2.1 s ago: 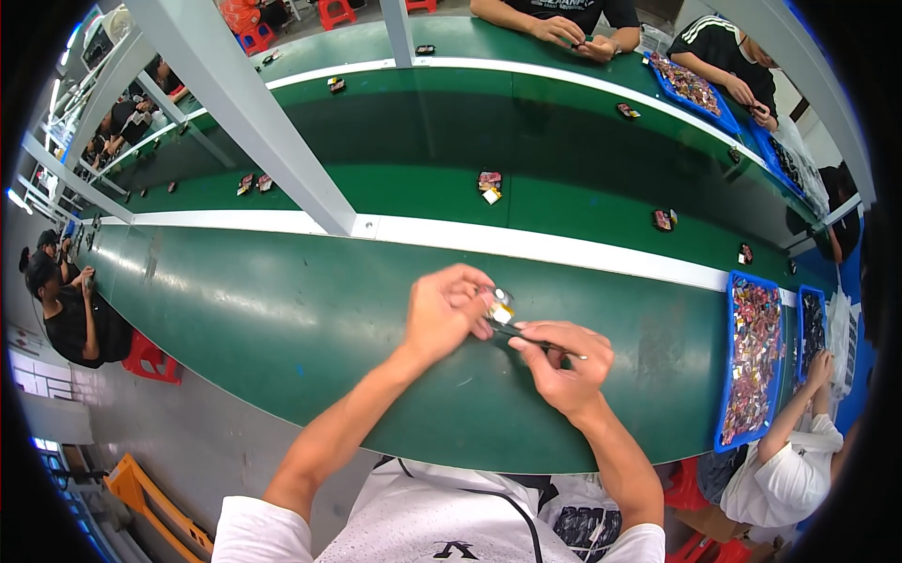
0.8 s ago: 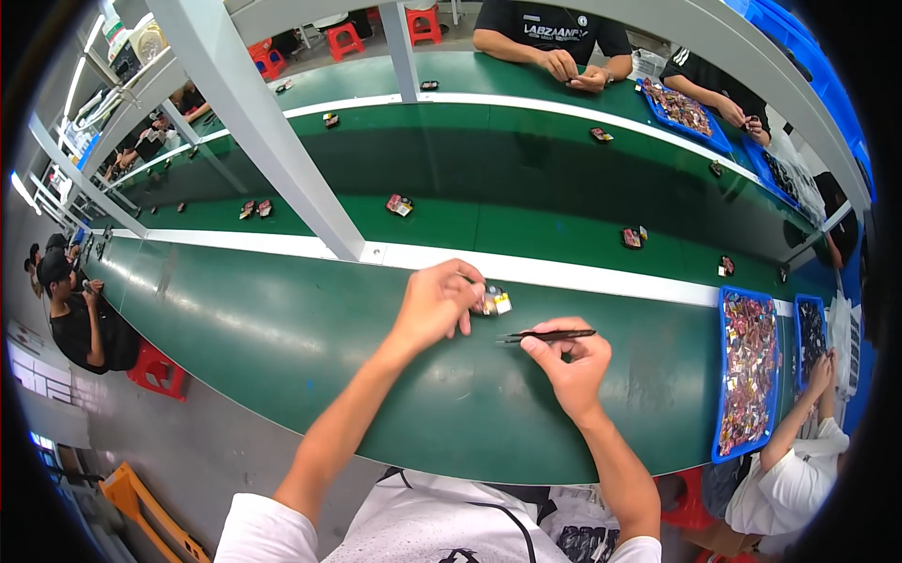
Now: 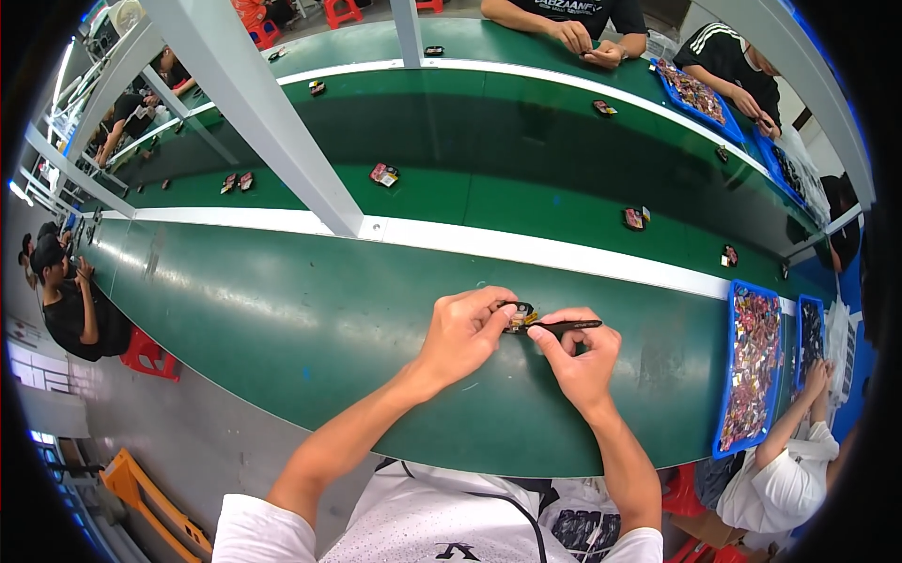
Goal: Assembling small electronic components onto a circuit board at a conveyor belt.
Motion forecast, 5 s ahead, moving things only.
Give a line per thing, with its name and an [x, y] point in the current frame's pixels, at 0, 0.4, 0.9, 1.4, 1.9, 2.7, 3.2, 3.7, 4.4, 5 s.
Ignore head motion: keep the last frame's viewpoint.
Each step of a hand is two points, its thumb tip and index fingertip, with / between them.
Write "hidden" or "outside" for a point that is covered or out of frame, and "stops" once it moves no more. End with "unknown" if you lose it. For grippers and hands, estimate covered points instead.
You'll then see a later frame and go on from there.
black tweezers: [562, 325] [571, 318] [577, 322] [574, 329] [570, 338] [561, 338] [558, 344] [557, 345] [550, 345] [555, 332]
small black circuit module with battery: [517, 317] [522, 319] [525, 318] [524, 318] [525, 318] [522, 317] [524, 319] [525, 320] [521, 319] [449, 149]
left hand: [508, 309]/[512, 299] [513, 313]/[517, 301] [517, 312]/[519, 305] [517, 312]/[521, 304] [516, 313]/[522, 303] [512, 310]/[519, 300] [514, 311]/[517, 302] [514, 314]/[518, 302] [509, 309]/[510, 299] [465, 156]/[454, 148]
right hand: [537, 329]/[546, 320] [545, 322]/[553, 316] [548, 326]/[558, 320] [545, 331]/[556, 326] [541, 335]/[551, 331] [535, 337]/[546, 330] [532, 340]/[543, 338] [532, 341]/[541, 339] [527, 339]/[535, 337] [536, 326]/[547, 323]

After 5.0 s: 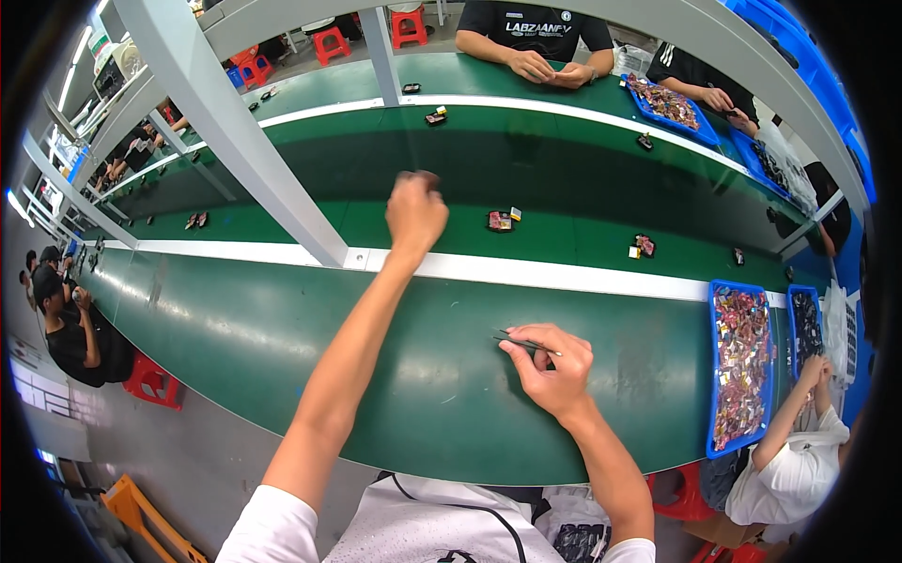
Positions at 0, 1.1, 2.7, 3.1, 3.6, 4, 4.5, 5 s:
black tweezers: [527, 345] [545, 329] [546, 327] [551, 332] [543, 346] stops
small black circuit module with battery: [421, 182] [315, 206] stops
small black circuit module with battery: [502, 220] [485, 328] stops
left hand: [440, 186]/[429, 180] [483, 320]/[486, 316] [489, 324]/[493, 314] [490, 321]/[499, 321] stops

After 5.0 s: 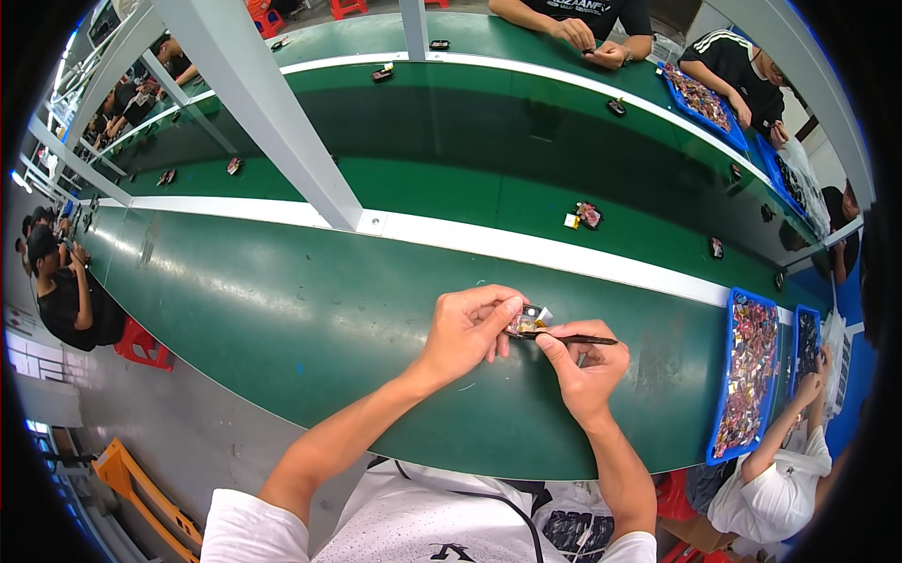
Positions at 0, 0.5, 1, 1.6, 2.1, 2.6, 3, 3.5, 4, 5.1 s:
black tweezers: [571, 338] [572, 337] [564, 343] [558, 349] [553, 352] [556, 329] [553, 329] [549, 330] [566, 317] [564, 323]
small black circuit module with battery: [527, 321] [528, 320] [525, 322] [527, 323] [527, 327] [449, 163] [340, 152] stops
small black circuit module with battery: [586, 215] [586, 215] [586, 215] [586, 215] [586, 215] [586, 215] [586, 215] [520, 210] [502, 266] [509, 317]
left hand: [514, 301]/[525, 305] [513, 302]/[523, 303] [514, 301]/[522, 302] [519, 317]/[522, 304] [516, 313]/[519, 304] [436, 153]/[431, 153] [512, 192]/[528, 179] [488, 196]/[494, 183] [466, 234]/[470, 227] [498, 304]/[496, 301]
right hand: [543, 338]/[555, 333] [543, 335]/[554, 331] [536, 341]/[547, 336] [535, 343]/[542, 341] [531, 343]/[533, 344] [537, 323]/[551, 320] [536, 323]/[548, 321] [531, 324]/[545, 322] [544, 319]/[554, 313] [537, 324]/[548, 320]

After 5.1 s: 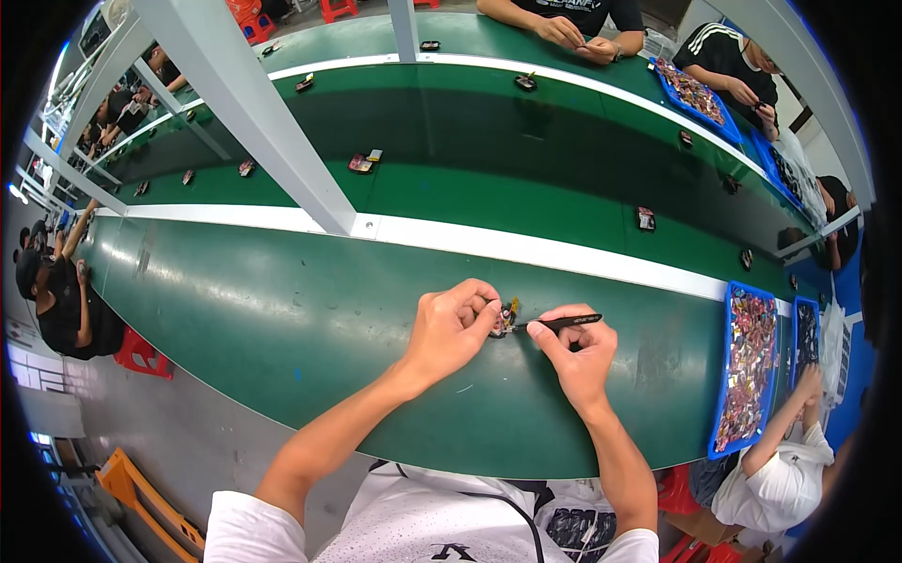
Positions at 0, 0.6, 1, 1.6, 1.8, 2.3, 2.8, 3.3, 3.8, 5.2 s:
black tweezers: [561, 322] [566, 318] [566, 320] [571, 320] [569, 330] [562, 343] [560, 347] stops
small black circuit module with battery: [503, 320] [507, 323] [508, 324] [518, 323] [522, 323] [523, 320] stops
left hand: [494, 305]/[492, 302] [498, 309]/[500, 301] [498, 312]/[501, 303] [505, 305]/[512, 305] [505, 304]/[513, 306] [504, 303]/[513, 303] [504, 303]/[511, 301] stops
right hand: [534, 324]/[545, 320] [536, 323]/[546, 317] [535, 325]/[545, 319] [543, 326]/[551, 318] [540, 333]/[550, 326] [534, 339]/[544, 337] stops

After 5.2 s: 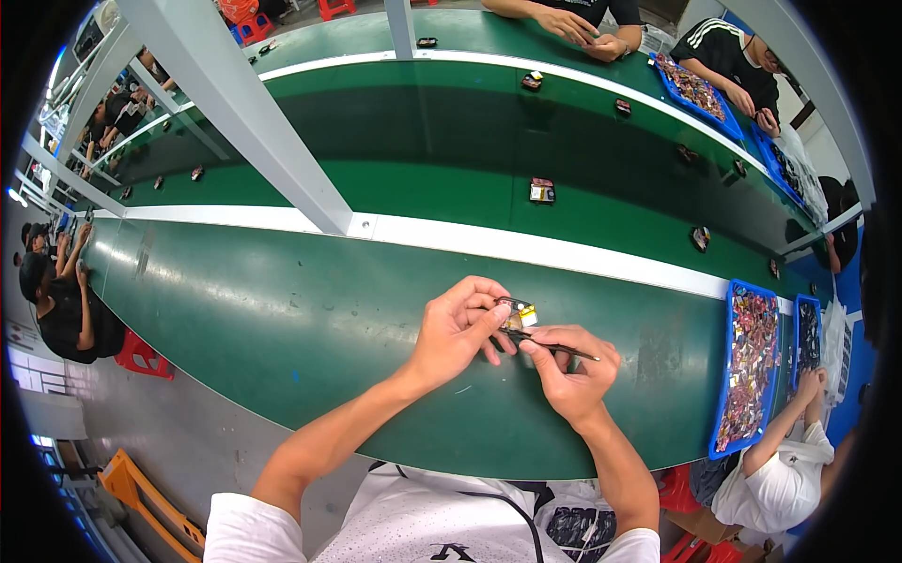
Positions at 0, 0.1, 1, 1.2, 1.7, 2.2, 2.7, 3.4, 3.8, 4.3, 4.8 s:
black tweezers: [552, 346] [552, 347] [546, 352] [548, 343] [555, 325] [547, 330] [555, 322] [563, 324] [558, 326] [567, 318] [569, 318]
small black circuit module with battery: [517, 317] [517, 317] [521, 333] [529, 336] [348, 172] stops
small black circuit module with battery: [541, 190] [541, 190] [541, 190] [541, 190] [541, 190] [541, 190] [525, 233] [507, 322] [510, 320] [517, 321] [518, 319]
left hand: [504, 309]/[506, 295] [504, 310]/[506, 296] [505, 317]/[501, 302] [502, 301]/[495, 288] [419, 152]/[395, 149] [488, 173]/[488, 168] [463, 200]/[465, 200] [503, 310]/[508, 300] [503, 309]/[507, 299] [509, 310]/[513, 300] [509, 310]/[514, 299]
right hand: [528, 341]/[540, 335] [528, 341]/[538, 336] [520, 343]/[528, 344] [526, 336]/[535, 334] [534, 321]/[547, 317] [528, 325]/[540, 323] [533, 323]/[545, 316] [537, 327]/[548, 322] [533, 327]/[544, 319] [542, 322]/[548, 314] [542, 323]/[548, 315]

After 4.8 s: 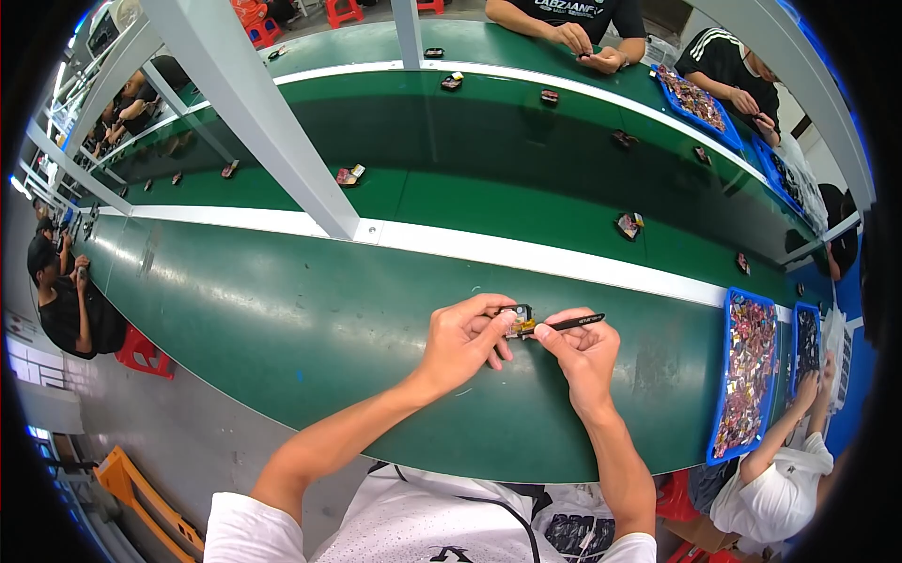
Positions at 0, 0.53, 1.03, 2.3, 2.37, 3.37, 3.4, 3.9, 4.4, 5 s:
black tweezers: [568, 324] [572, 329] [566, 343] [560, 344] [560, 343] [546, 355] [546, 354] [554, 333] [542, 340] [544, 336]
small black circuit module with battery: [519, 321] [520, 323] [521, 327] [519, 325] [519, 324] [515, 329] [516, 329] [422, 173] [404, 183] [404, 183]
small black circuit module with battery: [629, 225] [629, 225] [629, 225] [629, 225] [629, 225] [629, 225] [629, 225] [629, 225] [629, 225] [566, 227]
left hand: [510, 316]/[515, 305] [508, 315]/[519, 305] [507, 315]/[522, 309] [504, 313]/[517, 303] [504, 313]/[517, 303] [507, 323]/[517, 310] [508, 321]/[516, 307] [411, 159]/[399, 149] [535, 185]/[518, 190] [509, 199]/[499, 202]
right hand: [542, 328]/[548, 321] [541, 332]/[552, 327] [534, 340]/[546, 338] [532, 344]/[544, 336] [531, 344]/[543, 337] [522, 347]/[531, 347] [522, 346]/[531, 346] [534, 328]/[547, 324] [526, 334]/[538, 332] [525, 333]/[538, 329]

